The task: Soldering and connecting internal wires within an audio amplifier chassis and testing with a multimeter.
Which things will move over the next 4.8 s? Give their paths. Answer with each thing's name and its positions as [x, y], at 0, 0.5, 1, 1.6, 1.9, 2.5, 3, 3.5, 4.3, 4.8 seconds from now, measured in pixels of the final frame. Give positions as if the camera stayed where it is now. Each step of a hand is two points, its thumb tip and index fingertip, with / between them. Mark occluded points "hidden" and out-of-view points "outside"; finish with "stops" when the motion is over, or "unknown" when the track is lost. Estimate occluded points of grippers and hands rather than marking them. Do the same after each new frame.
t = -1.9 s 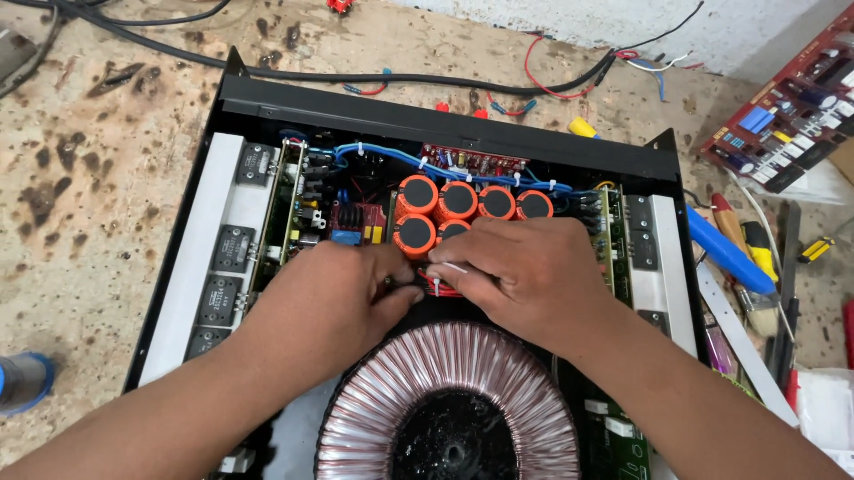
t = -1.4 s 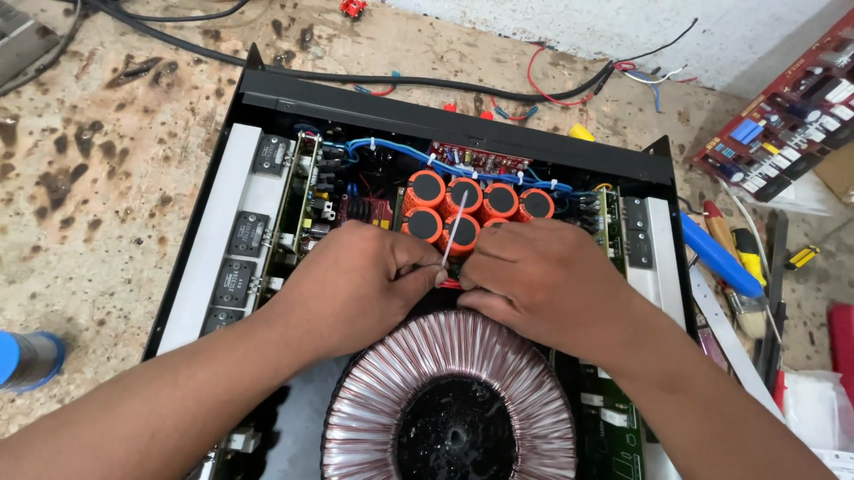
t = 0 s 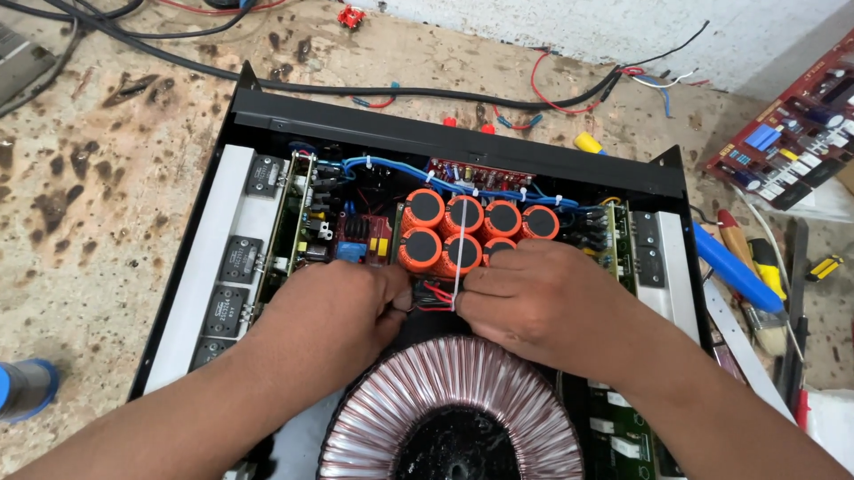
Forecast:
white zip tie: [460, 256] [455, 260] [462, 262] [443, 303] [445, 303] [446, 294] [446, 295] [450, 295] [444, 285] [449, 285]
left hand: [384, 317]/[384, 325] [399, 321]/[390, 319] [405, 323]/[393, 316] [427, 313]/[408, 299] [430, 306]/[433, 306] [430, 303]/[414, 317] [428, 305]/[424, 306] [439, 310]/[436, 308] [393, 300]/[431, 305] [401, 322]/[386, 316]
right hand: [460, 302]/[486, 318] [460, 309]/[475, 322] [459, 316]/[465, 318] [454, 288]/[455, 293] [451, 281]/[456, 296] [460, 285]/[461, 292] [462, 278]/[487, 297] [475, 268]/[500, 302] [485, 260]/[468, 264] [472, 259]/[481, 267]

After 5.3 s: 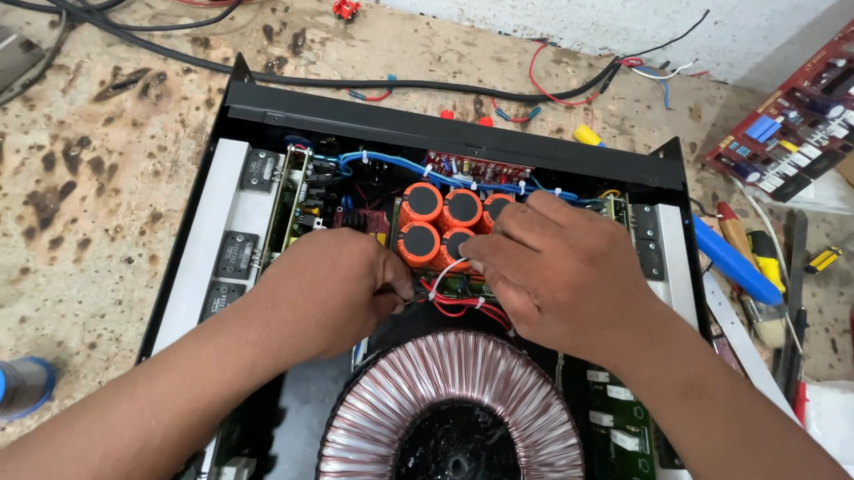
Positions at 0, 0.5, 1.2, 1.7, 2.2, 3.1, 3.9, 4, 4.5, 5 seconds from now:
white zip tie: [447, 271] [441, 244] stops
left hand: [387, 303]/[407, 306] [384, 303]/[405, 307] [382, 300]/[398, 314] [380, 300]/[401, 316] [381, 315]/[386, 318] [389, 318]/[405, 306] stops
right hand: [485, 246]/[470, 249] [478, 286]/[439, 287] [418, 351]/[394, 306] [414, 344]/[393, 311] [478, 303]/[429, 292] [493, 309]/[455, 299] [428, 347]/[396, 308] [430, 343]/[405, 317] [425, 359]/[387, 296] [427, 342]/[396, 308]

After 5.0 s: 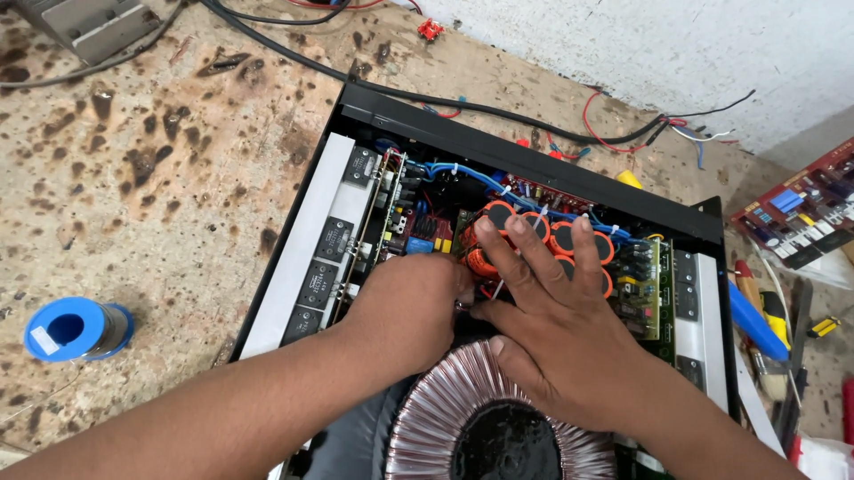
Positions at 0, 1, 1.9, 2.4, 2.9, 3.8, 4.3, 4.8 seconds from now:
white zip tie: [500, 285] [500, 285] [500, 285] [509, 287] [510, 306] [502, 304] [465, 275] [488, 270]
green-handled wire cutters: hidden hidden hidden hidden hidden [766, 467] [766, 467] [797, 438]
left hand: [444, 313]/[461, 311] [443, 312]/[452, 319] [431, 312]/[454, 315] [473, 310]/[469, 309] [490, 309]/[492, 305] [488, 315]/[477, 316] [484, 313]/[485, 308] [491, 290]/[480, 294]
right hand: [496, 345]/[468, 310] [495, 345]/[470, 316] [526, 316]/[486, 295] [524, 274]/[516, 260] [535, 305]/[545, 324] [513, 292]/[513, 318] outside [721, 462]/[717, 404]

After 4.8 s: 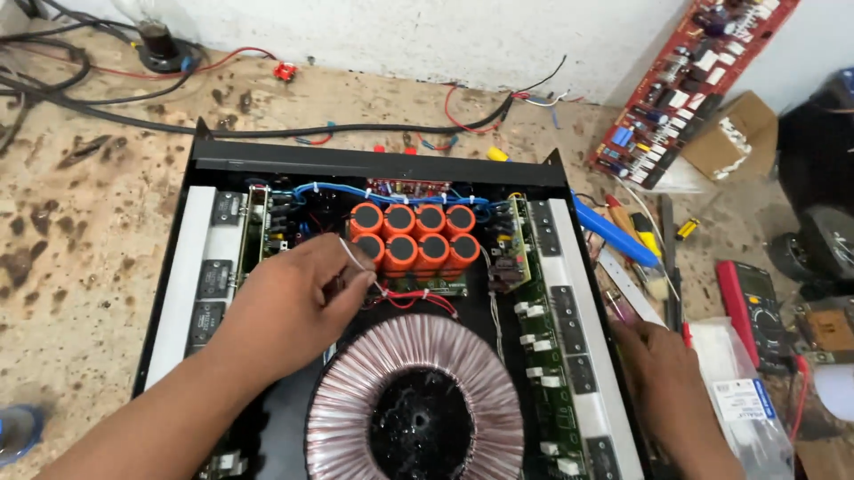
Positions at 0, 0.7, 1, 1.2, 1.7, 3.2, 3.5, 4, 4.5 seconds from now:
white zip tie: [360, 264] [365, 298] [395, 297] [395, 296] [388, 295] [341, 285] stops
green-handled wire cutters: [634, 322] [632, 260] [552, 268] [532, 277] [519, 276] [481, 295] [413, 284] [421, 277] [417, 286]
left hand: [361, 279]/[354, 286] [396, 311]/[387, 298] [397, 314]/[383, 303] [392, 315]/[381, 301] [386, 313]/[385, 296] [361, 287]/[373, 283] [354, 283]/[367, 280] stops
right hand: [632, 367]/[613, 319] [668, 242]/[625, 222] [565, 276]/[545, 241] [536, 288]/[516, 250] [526, 287]/[504, 252] [490, 299]/[468, 253] [428, 282]/[404, 266] [418, 291]/[390, 273] [418, 295]/[381, 271]

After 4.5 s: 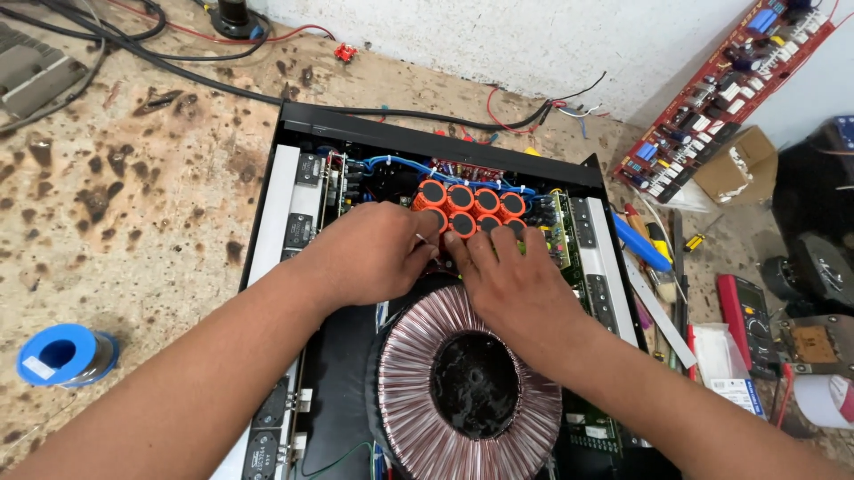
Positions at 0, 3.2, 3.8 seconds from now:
left hand: [423, 246]/[433, 251] outside outside

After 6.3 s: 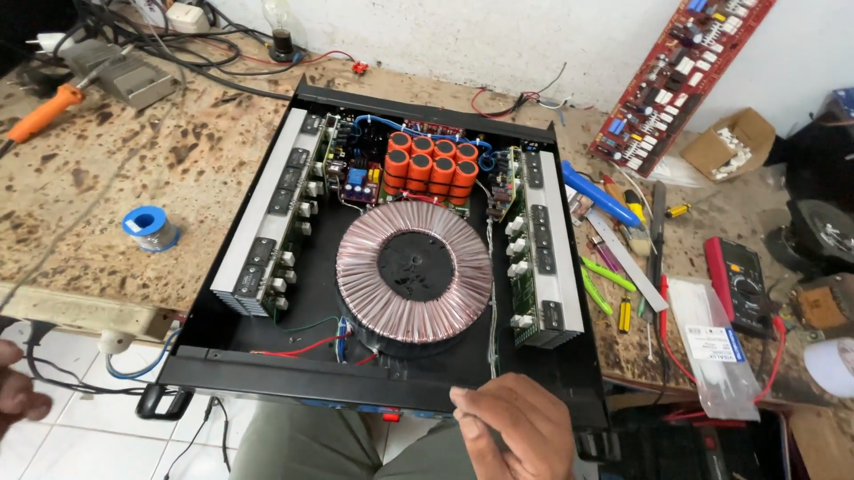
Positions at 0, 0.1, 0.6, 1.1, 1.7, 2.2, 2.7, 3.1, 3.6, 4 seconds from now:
test lead with red and black alligator clips: hidden [3, 336] [109, 310] [114, 316] [108, 297] [112, 308] [111, 315] [113, 320] [172, 264] [240, 288]
red wire with stripped end: [299, 351] [299, 351] [299, 351] [299, 351] [299, 351] [273, 357] [297, 326] [320, 340] [302, 308] [312, 289]
left hand: outside/[15, 347] [6, 352]/[20, 311] [137, 309]/[112, 272] [118, 312]/[118, 283] [119, 304]/[111, 278] [124, 280]/[128, 266] [131, 285]/[133, 272] [132, 291]/[128, 275] [192, 247]/[175, 221] [257, 282]/[255, 262]
right hand: [467, 414]/[456, 389] [463, 401]/[454, 370] [454, 386]/[450, 366] outside [337, 316]/[316, 312] [334, 353]/[294, 353] [329, 325]/[317, 343] [326, 351]/[310, 365] [321, 328]/[316, 335] [321, 299]/[326, 300]

